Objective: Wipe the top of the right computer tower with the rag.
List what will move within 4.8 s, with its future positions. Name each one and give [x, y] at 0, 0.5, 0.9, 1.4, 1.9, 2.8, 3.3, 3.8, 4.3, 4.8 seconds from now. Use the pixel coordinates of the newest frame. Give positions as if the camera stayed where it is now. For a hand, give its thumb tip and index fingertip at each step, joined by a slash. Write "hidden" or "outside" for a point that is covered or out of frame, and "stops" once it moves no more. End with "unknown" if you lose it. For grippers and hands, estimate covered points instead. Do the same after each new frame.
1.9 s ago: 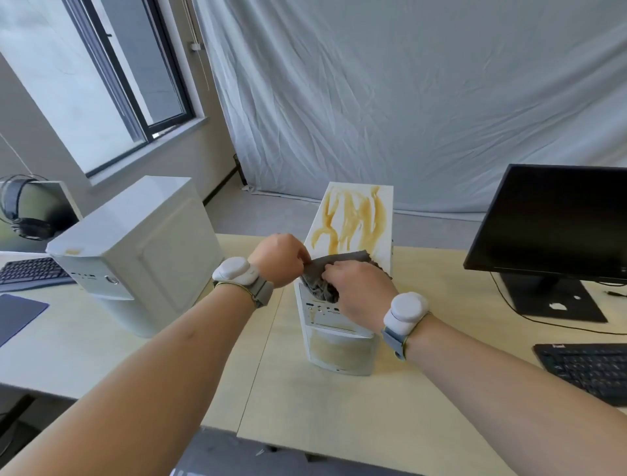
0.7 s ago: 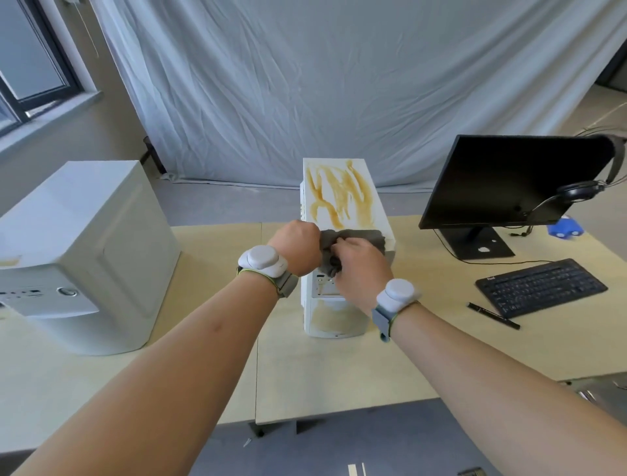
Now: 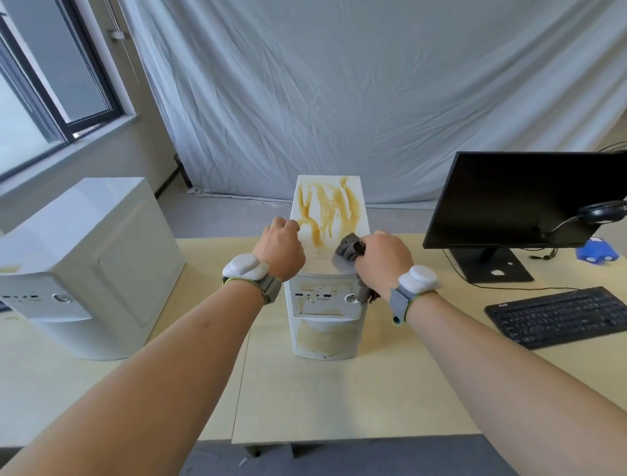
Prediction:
dark grey rag: [351, 255] [342, 242] [338, 242] [329, 236] [319, 235] [314, 251] [330, 232] [313, 244] [296, 238] [335, 231]
left hand: [294, 239]/[294, 229] [292, 225]/[273, 222] [294, 225]/[275, 222] [290, 222]/[275, 220] [281, 226]/[274, 221] [268, 218]/[275, 222] [280, 233]/[297, 225] [274, 246]/[282, 235] [255, 249]/[261, 238] [281, 217]/[288, 218]
right hand: [370, 258]/[368, 263] [349, 252]/[350, 251] [349, 255]/[355, 262] [332, 255]/[334, 259] [304, 254]/[307, 257] [313, 253]/[310, 257] [345, 221]/[329, 205] [312, 249]/[309, 252] [295, 251]/[290, 254] [302, 245]/[295, 251]

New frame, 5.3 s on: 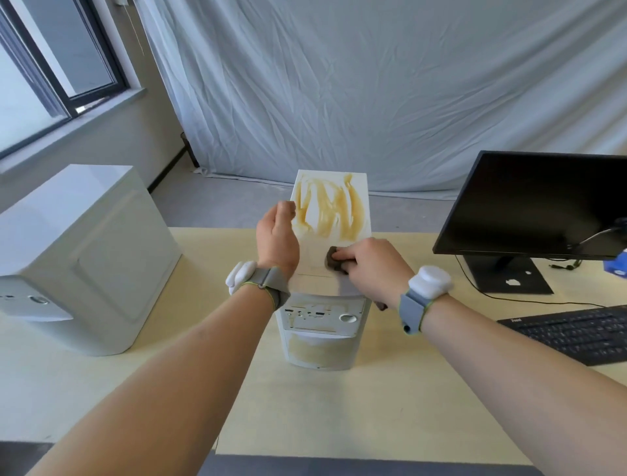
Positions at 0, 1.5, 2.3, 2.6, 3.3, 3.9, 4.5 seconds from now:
dark grey rag: [336, 259] [352, 246] [366, 206] [357, 234] [352, 262] [340, 261] [349, 265]
left hand: [284, 203]/[300, 208] [307, 231]/[299, 227] [309, 236]/[299, 223] [305, 235]/[299, 225] [299, 244]/[302, 232] [293, 238]/[290, 212] [292, 213]/[297, 222]
right hand: [350, 262]/[331, 257] [362, 250]/[349, 246] [368, 202]/[364, 202] [365, 235]/[358, 243] [354, 265]/[351, 271] [343, 261]/[334, 261] [353, 268]/[343, 267]

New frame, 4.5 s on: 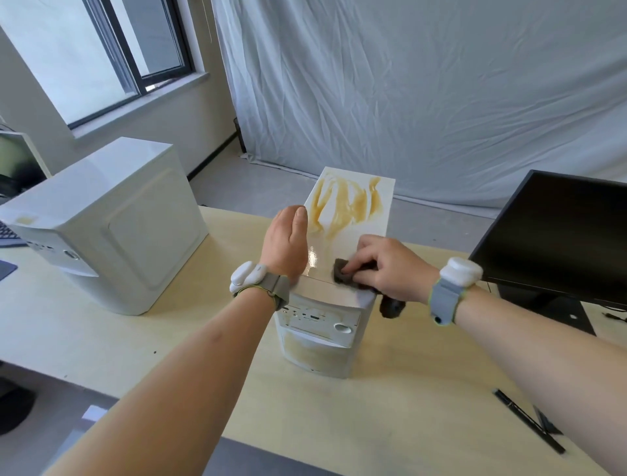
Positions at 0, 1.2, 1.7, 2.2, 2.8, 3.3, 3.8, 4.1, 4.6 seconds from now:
dark grey rag: [351, 273] [329, 266] [336, 217] [321, 252] [332, 250] [306, 208] [310, 224] [274, 282] [343, 232]
left hand: [300, 210]/[307, 220] [293, 209]/[307, 214] [287, 208]/[298, 219] [285, 208]/[288, 208] [285, 208]/[292, 217] [285, 208]/[292, 210] [255, 200]/[281, 206] [275, 196]/[293, 206] [311, 213]/[305, 211]
right hand: [354, 277]/[344, 274] [359, 269]/[324, 262] [350, 221]/[334, 218] [342, 253]/[311, 243] [321, 240]/[318, 226] [292, 232]/[289, 219] [307, 236]/[305, 222] [279, 280]/[267, 278] [360, 239]/[341, 232]

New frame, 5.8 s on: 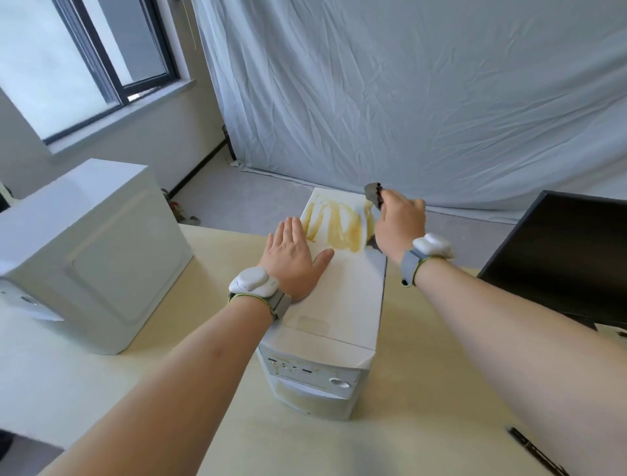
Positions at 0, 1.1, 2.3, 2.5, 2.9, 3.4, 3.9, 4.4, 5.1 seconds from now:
dark grey rag: [374, 196] [363, 251] [343, 252] [349, 263] [342, 251] [376, 219] [331, 247] [357, 244] [364, 199]
left hand: [329, 247]/[293, 216] [323, 246]/[295, 223] [321, 240]/[296, 218] [322, 239]/[297, 218] [313, 245]/[296, 223] [313, 245]/[298, 221] [311, 232]/[297, 215] [309, 228]/[293, 215] [286, 254]/[289, 246]
right hand: [392, 208]/[384, 198] [382, 266]/[362, 261] [359, 256]/[359, 264] [368, 263]/[359, 268] [357, 260]/[358, 261] [383, 228]/[387, 232] [329, 259]/[329, 269] [367, 258]/[364, 261] [375, 211]/[371, 209]

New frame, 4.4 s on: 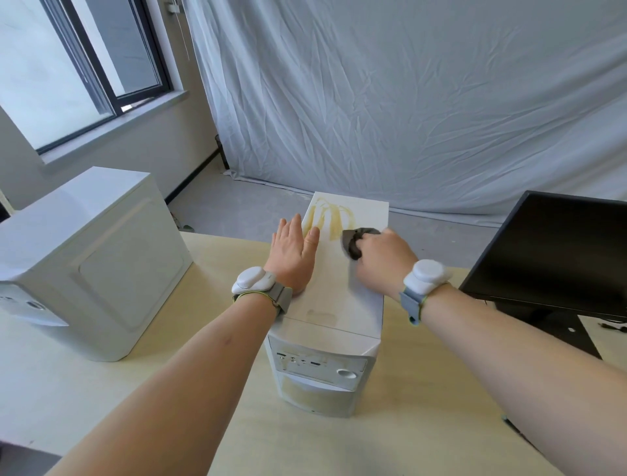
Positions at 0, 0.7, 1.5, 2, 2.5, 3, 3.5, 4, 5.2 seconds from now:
dark grey rag: [357, 241] [360, 201] [344, 247] [338, 198] [327, 252] [340, 208] [322, 203] [355, 263] [341, 215]
left hand: [312, 228]/[295, 216] [290, 254]/[292, 246] [292, 254]/[297, 245] [291, 254]/[297, 247] [295, 252]/[300, 245] [293, 252]/[299, 249] [295, 253]/[301, 248] [297, 251]/[301, 247] [290, 256]/[294, 254]
right hand: [367, 254]/[364, 258] [371, 212]/[367, 210] [351, 257]/[356, 259] [344, 201]/[345, 202] [335, 259]/[328, 256] [347, 210]/[344, 213] [328, 201]/[316, 203] [341, 248]/[328, 251] [343, 226]/[340, 220]

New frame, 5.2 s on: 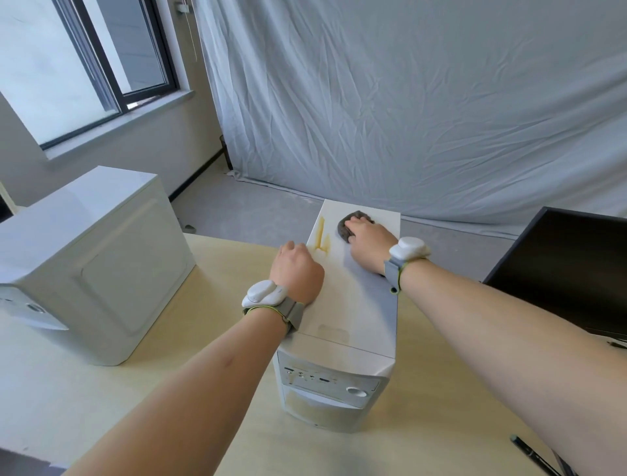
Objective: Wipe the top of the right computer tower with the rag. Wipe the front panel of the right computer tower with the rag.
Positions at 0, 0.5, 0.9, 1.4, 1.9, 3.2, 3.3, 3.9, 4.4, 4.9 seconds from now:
dark grey rag: [353, 225] [326, 208] [329, 256] [347, 232] [314, 261] [378, 213] [385, 216] [329, 207] [344, 290] [366, 338]
left hand: [300, 266]/[304, 265] [299, 268]/[301, 264] [308, 225]/[297, 227] [274, 237]/[290, 253] [294, 242]/[296, 258] [338, 260]/[336, 251] [340, 260]/[337, 252] [341, 257]/[332, 239] [342, 257]/[337, 252] [335, 296]/[331, 302]
right hand: [355, 236]/[350, 230] [331, 218]/[322, 208] [323, 274]/[297, 266] [351, 241]/[340, 225] [305, 280]/[288, 277] [380, 221]/[378, 221] [381, 227]/[382, 225] [336, 214]/[329, 214] [351, 296]/[329, 291] [369, 363]/[361, 335]

